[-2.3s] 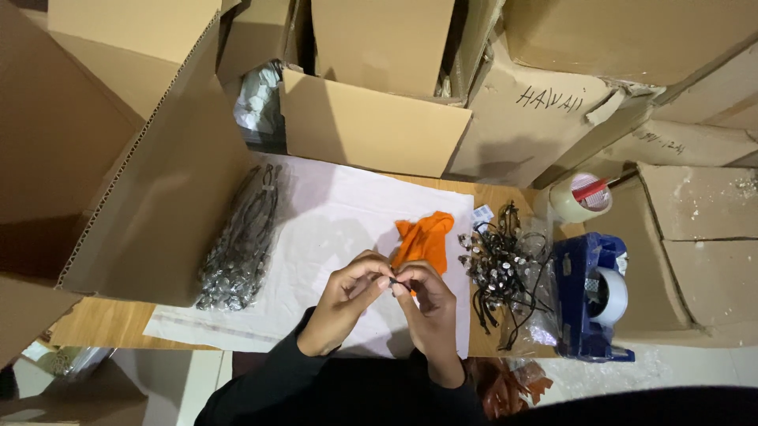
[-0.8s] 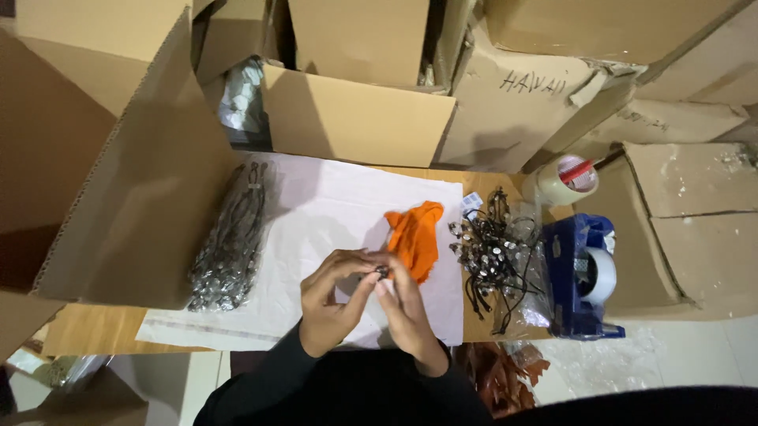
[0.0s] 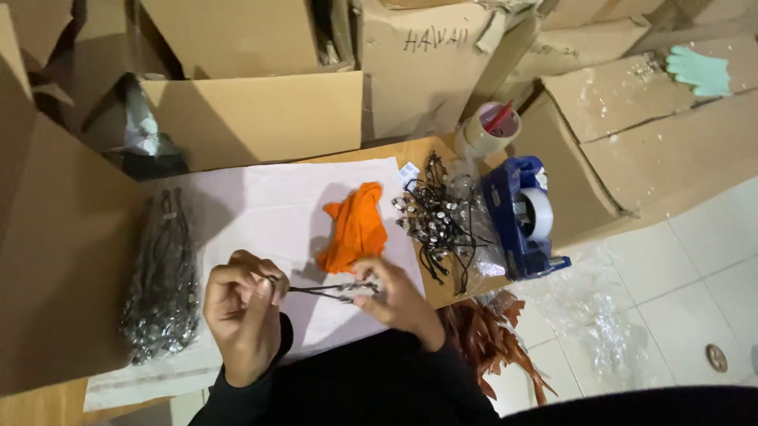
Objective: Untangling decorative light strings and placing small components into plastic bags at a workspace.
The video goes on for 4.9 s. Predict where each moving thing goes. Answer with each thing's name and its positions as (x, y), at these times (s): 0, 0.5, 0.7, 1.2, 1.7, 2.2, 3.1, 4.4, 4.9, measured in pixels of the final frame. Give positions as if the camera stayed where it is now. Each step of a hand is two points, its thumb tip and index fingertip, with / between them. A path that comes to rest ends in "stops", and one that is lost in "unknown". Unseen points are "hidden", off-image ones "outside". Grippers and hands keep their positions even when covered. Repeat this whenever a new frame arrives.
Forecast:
black cord strand with silver beads: (326, 290) (298, 278) (316, 283) (342, 280) (321, 295) (301, 293) (303, 293) (311, 285) (312, 281)
long clear plastic bag: hidden hidden (484, 211) (458, 176) (223, 245) (208, 255) (215, 241) (202, 281) (207, 269)
left hand: (266, 279)/(258, 287) (288, 272)/(289, 277) (296, 274)/(299, 278) (329, 270)/(353, 258) (323, 273)/(329, 238) (272, 264)/(304, 254) (287, 254)/(284, 250) (298, 258)/(291, 281) (293, 269)/(284, 293)
right hand: (355, 296)/(353, 270) (498, 253)/(502, 239) (507, 242)/(504, 244) (464, 253)/(461, 258) (327, 277)/(328, 269) (335, 263)/(337, 238) (331, 265)/(331, 252) (324, 291)/(329, 289) (341, 279)/(334, 258)

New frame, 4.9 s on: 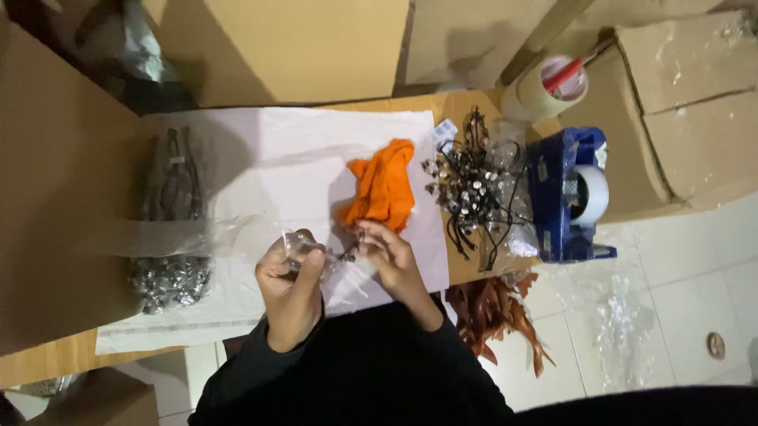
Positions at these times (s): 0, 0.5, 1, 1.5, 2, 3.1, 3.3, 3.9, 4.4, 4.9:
black cord strand with silver beads: (338, 253) (370, 242) (351, 245) (350, 240) (349, 237) (376, 278) (377, 276) (382, 263) (379, 265) (382, 256)
long clear plastic bag: (225, 239) (255, 225) (241, 231) (235, 218) (229, 214) (259, 217) (266, 211) (297, 214) (270, 220) (297, 227)
left hand: (322, 245)/(309, 269) (364, 287)/(340, 298) (350, 275)/(328, 291) (343, 252)/(325, 269) (334, 241)/(318, 265) (352, 223)/(344, 238) (359, 229)/(354, 239) (384, 262)/(369, 237) (377, 254)/(360, 234) (376, 252)/(356, 227)
right hand: (366, 249)/(359, 224) (380, 215)/(377, 201) (353, 237)/(353, 223) (363, 234)/(370, 235) (374, 231)/(373, 233) (393, 274)/(399, 264) (384, 267)/(390, 263) (375, 261)/(386, 266) (374, 269)/(392, 254) (384, 263)/(386, 254)

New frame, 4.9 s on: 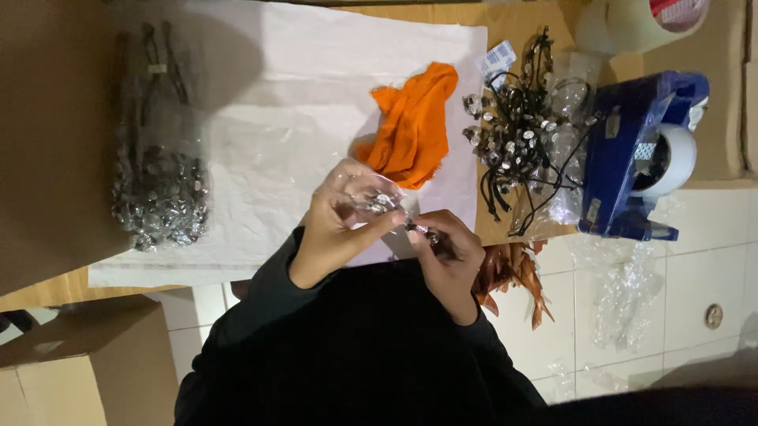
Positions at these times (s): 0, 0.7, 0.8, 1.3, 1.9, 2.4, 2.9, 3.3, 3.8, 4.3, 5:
black cord strand with silver beads: (409, 222) (417, 211) (433, 207) (412, 224) (397, 189) (363, 157) (367, 134) (376, 131) (374, 82) (386, 139) (361, 149)
long clear plastic bag: (308, 178) (350, 192) (359, 190) (358, 233) (363, 223) (343, 188) (308, 197) (329, 168) (328, 155) (336, 215) (330, 228)
left hand: (403, 219)/(381, 184) (400, 267)/(396, 231) (379, 286)/(381, 257) (415, 233)/(390, 197) (425, 210)/(367, 210) (395, 157)/(359, 173) (406, 203)/(352, 57) (380, 215)/(366, 101) (382, 141)/(351, 116) (411, 195)/(376, 158) (363, 193)/(391, 147)
right hand: (409, 229)/(412, 219) (446, 218)/(444, 212) (462, 210)/(456, 205) (399, 249)/(391, 245) (400, 217)/(382, 218) (379, 179)/(338, 169) (353, 164)/(343, 154) (419, 134)/(421, 118) (441, 139)/(407, 85) (410, 174)/(405, 161) (404, 176)/(342, 138)

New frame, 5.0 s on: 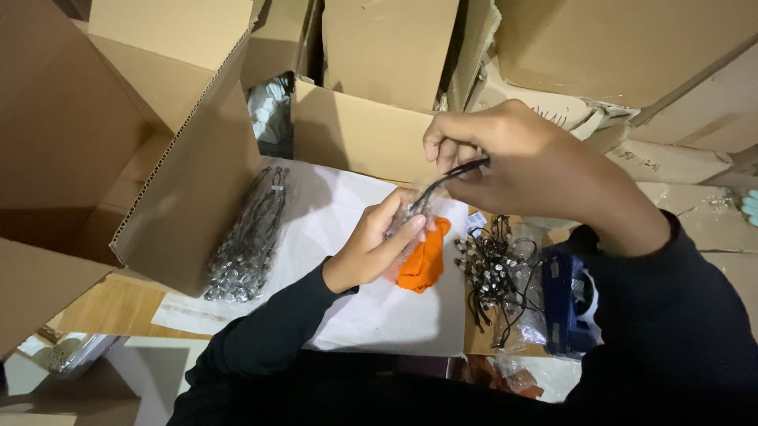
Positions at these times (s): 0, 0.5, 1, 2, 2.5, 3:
black cord strand with silver beads: (429, 192) (423, 202) (416, 204) (438, 199) (436, 222) (414, 219)
left hand: (420, 220)/(432, 209) (418, 218)/(431, 211) (416, 217)/(424, 204) (362, 207)/(365, 197) (392, 246)/(392, 215) (408, 257)/(413, 227)
right hand: (448, 188)/(436, 170) (441, 198)/(429, 195) (427, 201)/(418, 201) (480, 176)/(473, 174) (474, 213)/(470, 201) (452, 194)/(447, 187)

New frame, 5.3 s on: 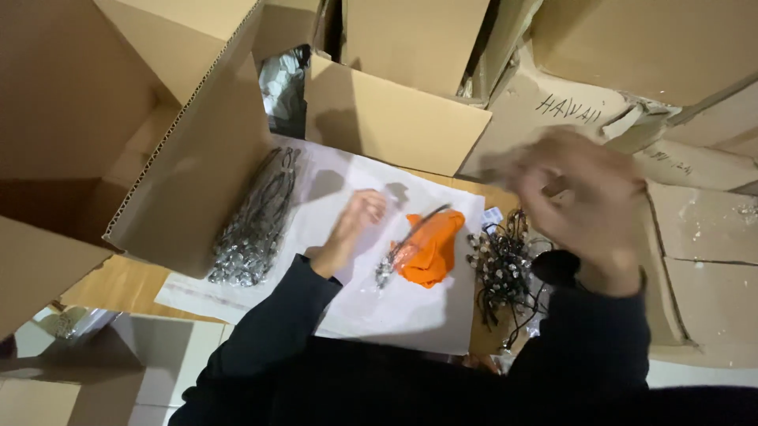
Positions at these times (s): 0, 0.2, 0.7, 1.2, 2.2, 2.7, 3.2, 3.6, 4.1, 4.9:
black cord strand with silver beads: (405, 240) (400, 239) (399, 238) (430, 192) (420, 218) (414, 204) (417, 200) (422, 201) (422, 197) (368, 217)
long clear plastic bag: (403, 246) (395, 251) (397, 246) (434, 192) (450, 188) (432, 185) (442, 176) (450, 178) (451, 177) (393, 217)
left hand: (375, 221)/(385, 206) (419, 268)/(414, 232) (407, 253)/(402, 228) (330, 205)/(343, 197) (405, 254)/(410, 237) (391, 243)/(399, 227) (389, 237)/(399, 225) (392, 236)/(402, 226) (388, 231)/(393, 214) (317, 212)/(308, 201)
right hand: (521, 165)/(524, 190) (460, 174)/(465, 174) (435, 209)/(445, 212) (483, 180)/(484, 184) (528, 128)/(530, 132) (455, 137)/(518, 91) (498, 130)/(500, 120) (517, 122)/(554, 95) (534, 124)/(548, 118) (500, 223)/(510, 226)

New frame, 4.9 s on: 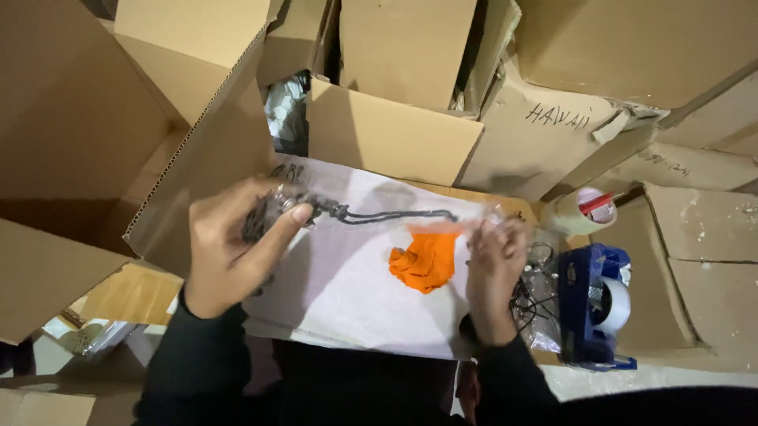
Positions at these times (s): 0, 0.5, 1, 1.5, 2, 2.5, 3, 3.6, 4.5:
black cord strand with silver beads: (361, 218) (365, 240) (361, 231) (351, 238) (346, 239) (334, 281) (333, 268) (390, 266) (388, 291)
long clear plastic bag: (385, 217) (386, 240) (383, 238) (370, 243) (365, 246) (351, 280) (358, 274) (413, 260) (404, 272)
left hand: (311, 208)/(302, 198) (340, 217)/(325, 224) (320, 199)/(316, 197) (304, 190)/(292, 209) (302, 195)/(293, 197) (311, 251)/(305, 239) (290, 229)/(286, 227) (347, 276)/(347, 254) (364, 314)/(368, 306)
right hand: (491, 223)/(500, 226) (464, 261)/(463, 261) (472, 279)/(468, 277) (452, 285)/(451, 282) (452, 287)/(453, 290) (418, 315)/(408, 289) (432, 305)/(430, 301) (456, 284)/(456, 271) (420, 260)/(431, 258)

